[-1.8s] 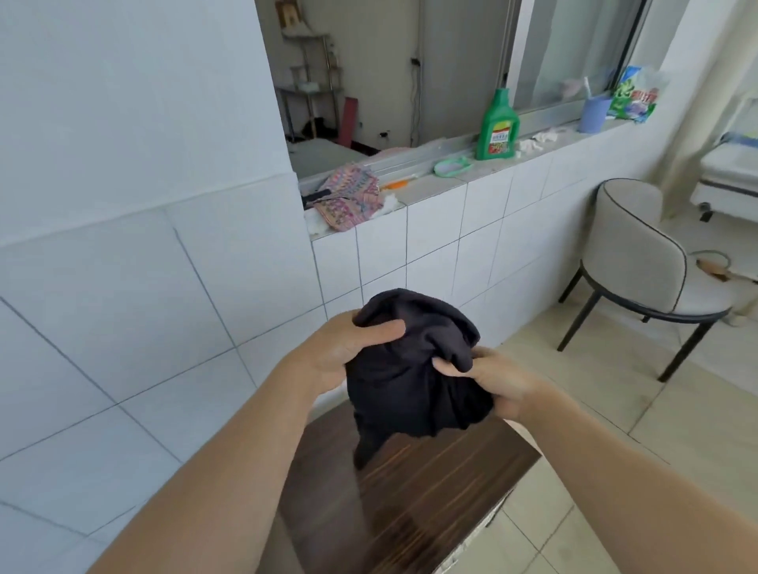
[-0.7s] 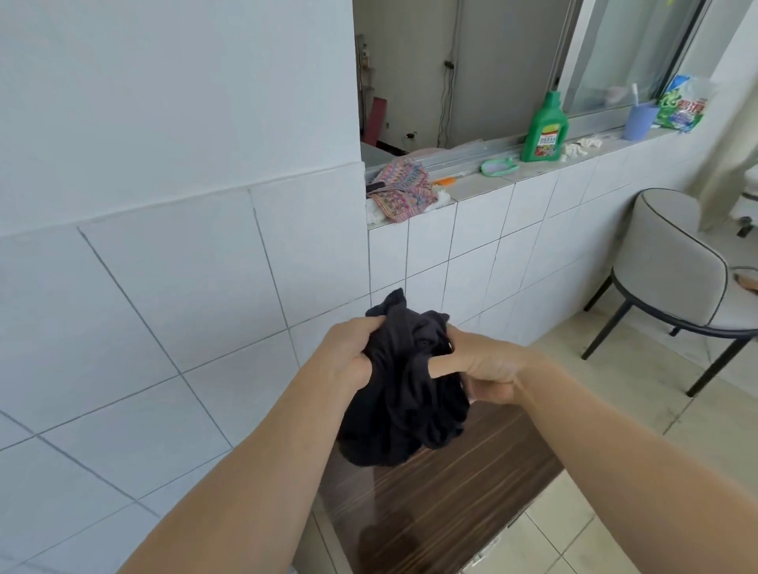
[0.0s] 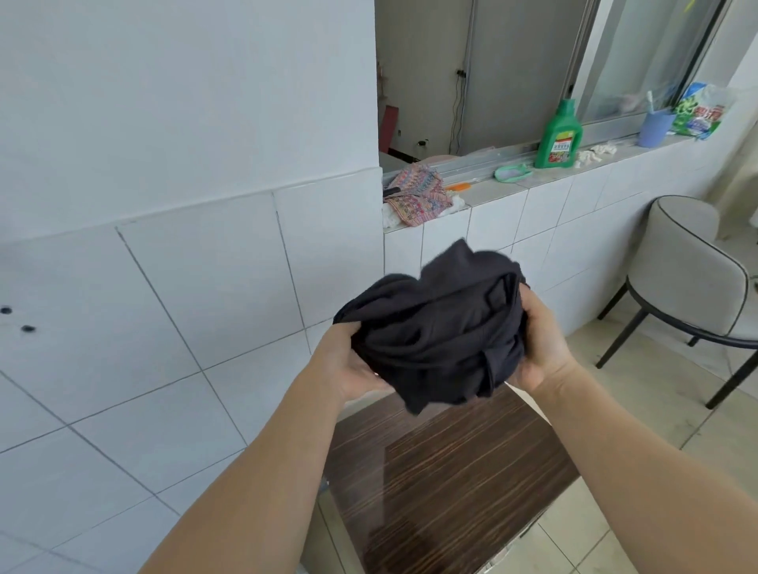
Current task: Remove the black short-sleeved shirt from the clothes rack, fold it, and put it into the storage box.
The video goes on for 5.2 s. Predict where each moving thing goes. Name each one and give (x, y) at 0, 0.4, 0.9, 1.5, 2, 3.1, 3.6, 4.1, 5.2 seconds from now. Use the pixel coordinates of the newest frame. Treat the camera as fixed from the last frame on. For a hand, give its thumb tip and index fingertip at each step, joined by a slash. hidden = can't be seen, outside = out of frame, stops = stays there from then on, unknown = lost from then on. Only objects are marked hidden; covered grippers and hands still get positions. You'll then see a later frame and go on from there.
black short-sleeved shirt: (441, 325) (394, 379) (383, 359) (420, 330) (451, 308) (432, 267) (428, 358) (441, 380) (428, 387)
left hand: (375, 321)/(390, 322) (418, 313)/(435, 307) (327, 343)/(341, 341) (425, 210)/(440, 193) (406, 224)/(401, 216) (407, 129)/(399, 127) (522, 243)/(507, 272) (418, 284)/(432, 237) (416, 291)/(382, 297)
right hand: (494, 288)/(465, 292) (437, 301)/(426, 312) (462, 221)/(468, 236) (418, 390)/(402, 353) (510, 288)/(467, 331) (412, 312)/(393, 314) unknown

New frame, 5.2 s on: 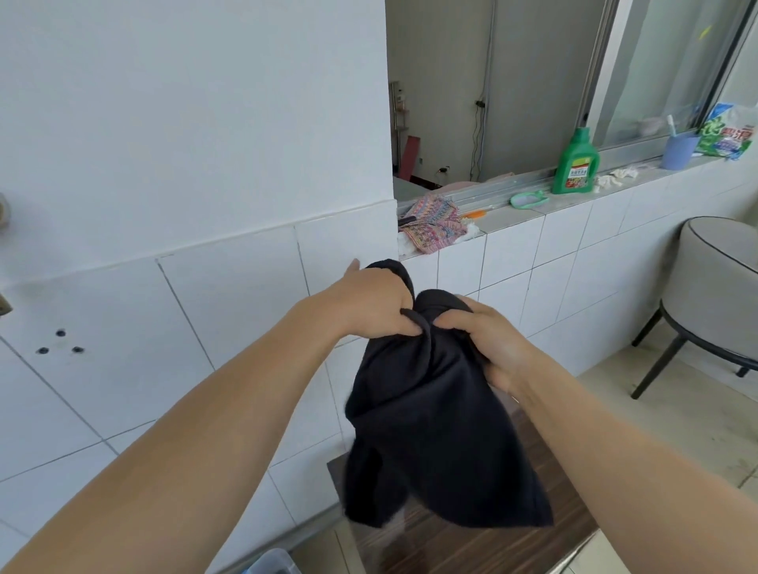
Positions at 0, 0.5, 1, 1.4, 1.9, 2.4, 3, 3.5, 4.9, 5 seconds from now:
black short-sleeved shirt: (436, 414) (452, 402) (437, 373) (392, 371) (406, 400) (437, 372) (397, 416) (423, 384) (396, 377) (393, 372)
left hand: (424, 319)/(390, 325) (412, 344)/(381, 336) (357, 303)/(356, 308) (412, 307)/(418, 230) (377, 355)/(397, 245) (375, 301)/(371, 273) (398, 263)/(411, 239) (393, 257)/(396, 214) (377, 238)/(388, 222) (384, 235)/(391, 223)
right hand: (431, 323)/(418, 304) (430, 370)/(428, 360) (514, 327)/(515, 332) (430, 346)/(443, 327) (426, 326)/(435, 351) (454, 307)/(457, 310) (414, 329)/(413, 326) (412, 307)/(404, 314) (402, 325)/(406, 320) (389, 344)/(385, 328)

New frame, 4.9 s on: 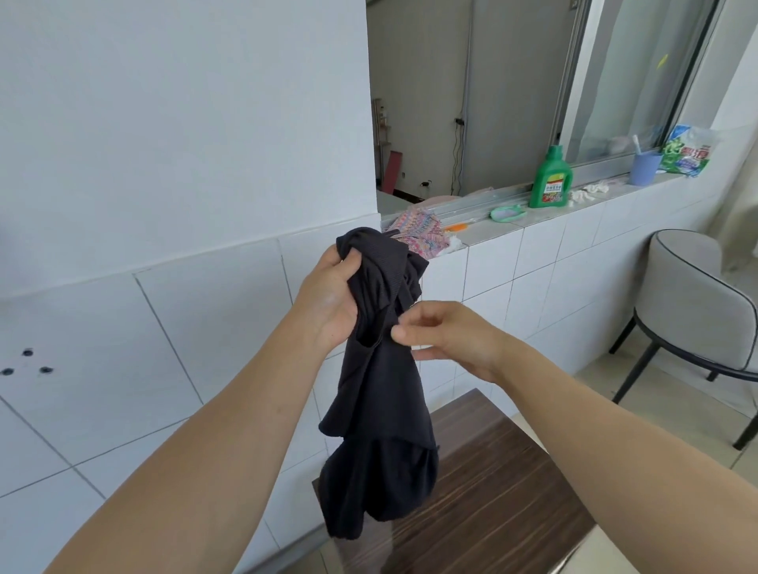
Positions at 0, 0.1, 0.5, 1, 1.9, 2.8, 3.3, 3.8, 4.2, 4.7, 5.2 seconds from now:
black short-sleeved shirt: (381, 391) (378, 386) (389, 383) (424, 399) (405, 404) (425, 376) (421, 409) (422, 410) (405, 402) (432, 358) (366, 416)
left hand: (361, 251)/(371, 236) (368, 249)/(375, 237) (405, 295)/(400, 284) (395, 323)/(398, 343) (388, 279)/(390, 278) (351, 272)/(345, 256) (410, 304)/(415, 314) (377, 263)/(395, 264) (417, 336)/(384, 300) (375, 352)/(383, 350) (396, 301)/(397, 311)
right hand: (387, 338)/(391, 333) (374, 357)/(370, 342) (408, 285)/(384, 288) (465, 249)/(443, 251) (429, 283)/(409, 271) (443, 265)/(424, 236) (414, 278)/(402, 235) (403, 341)/(398, 336) (430, 247)/(416, 249) (502, 221)/(479, 230) (373, 384)/(369, 366)

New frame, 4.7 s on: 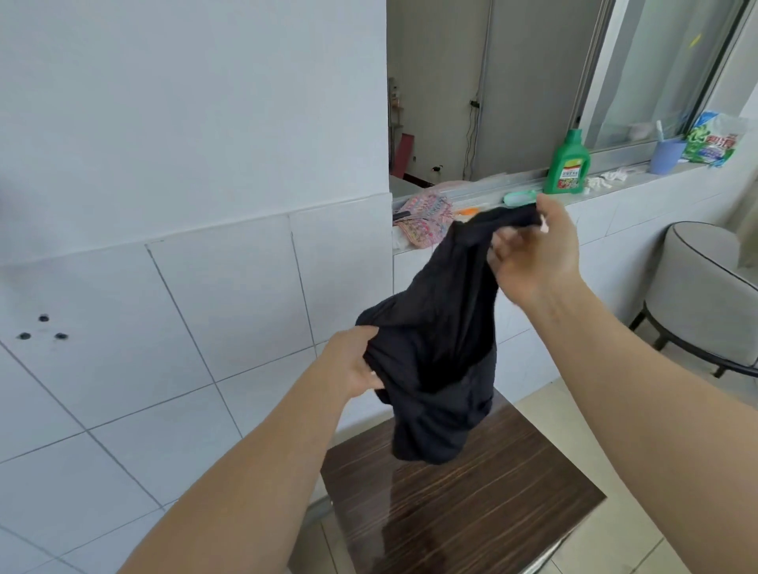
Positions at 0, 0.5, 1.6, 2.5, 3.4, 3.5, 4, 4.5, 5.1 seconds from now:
black short-sleeved shirt: (441, 337) (373, 391) (438, 367) (381, 397) (401, 370) (399, 377) (397, 346) (431, 386) (411, 352)
left hand: (383, 330)/(391, 329) (407, 279)/(408, 289) (341, 302)/(356, 291) (368, 264)/(377, 260) (407, 249)/(415, 242) (415, 231)/(415, 228) (371, 243)/(332, 236) (389, 317)/(368, 313) (270, 263)/(263, 287)
right hand: (519, 200)/(494, 209) (381, 361)/(377, 343) (485, 318)/(494, 318) (388, 274)/(361, 301) (477, 264)/(487, 280) (418, 295)/(434, 303) (514, 358)/(512, 357) (525, 306)/(517, 303) (514, 237)/(489, 227)

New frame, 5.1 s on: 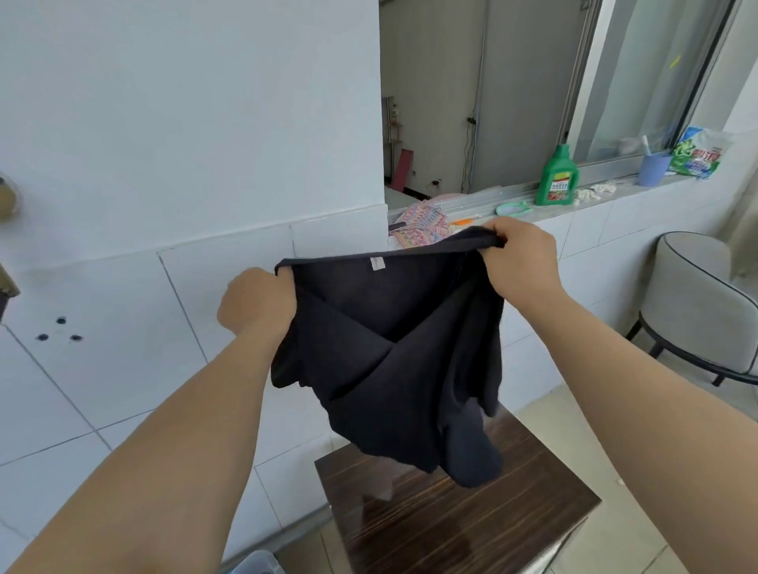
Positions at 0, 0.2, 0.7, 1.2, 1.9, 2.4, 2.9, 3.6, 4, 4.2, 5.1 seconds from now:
black short-sleeved shirt: (403, 349) (407, 363) (363, 377) (387, 355) (410, 382) (414, 368) (421, 383) (387, 336) (386, 338) (388, 345) (406, 388)
left hand: (272, 268)/(265, 290) (271, 280)/(279, 253) (275, 259)/(282, 268) (301, 257)/(298, 271) (370, 232)/(375, 250) (419, 233)/(401, 242) (409, 249)/(397, 252) (374, 226)/(365, 230) (420, 198)/(411, 204) (445, 183)/(433, 186) (422, 304)/(416, 280)
right hand: (495, 242)/(472, 232) (489, 254)/(467, 237) (471, 315)/(488, 318) (484, 251)/(490, 268) (415, 237)/(416, 251) (427, 290)/(407, 274) (427, 294)/(425, 268) (447, 276)/(454, 284) (486, 279)/(478, 273) (487, 268)/(478, 257) (420, 336)/(424, 321)

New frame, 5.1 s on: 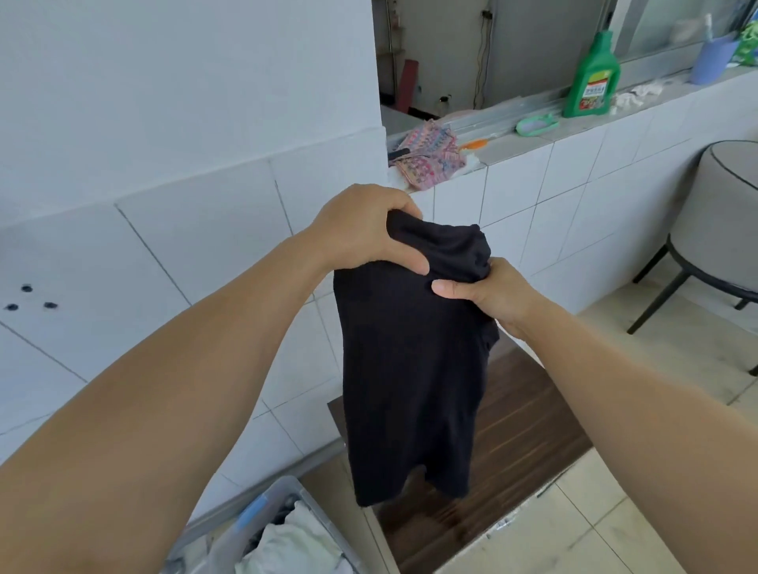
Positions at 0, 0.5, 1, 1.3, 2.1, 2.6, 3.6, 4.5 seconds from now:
black short-sleeved shirt: (412, 349) (462, 331) (438, 428) (431, 451) (493, 436) (490, 442) (457, 447) (464, 463)
left hand: (429, 254)/(421, 225) (388, 314)/(400, 314) (329, 473)/(338, 475) (325, 448)/(337, 452) (393, 436)/(393, 411) (446, 466)/(433, 408) (438, 458)/(437, 441) (428, 444)/(443, 451)
right hand: (427, 290)/(432, 271) (465, 326)/(475, 331) (379, 461)/(380, 460) (391, 444)/(404, 442) (500, 413)/(511, 398) (440, 458)/(433, 434) (526, 433)/(513, 419) (539, 452)/(543, 455)

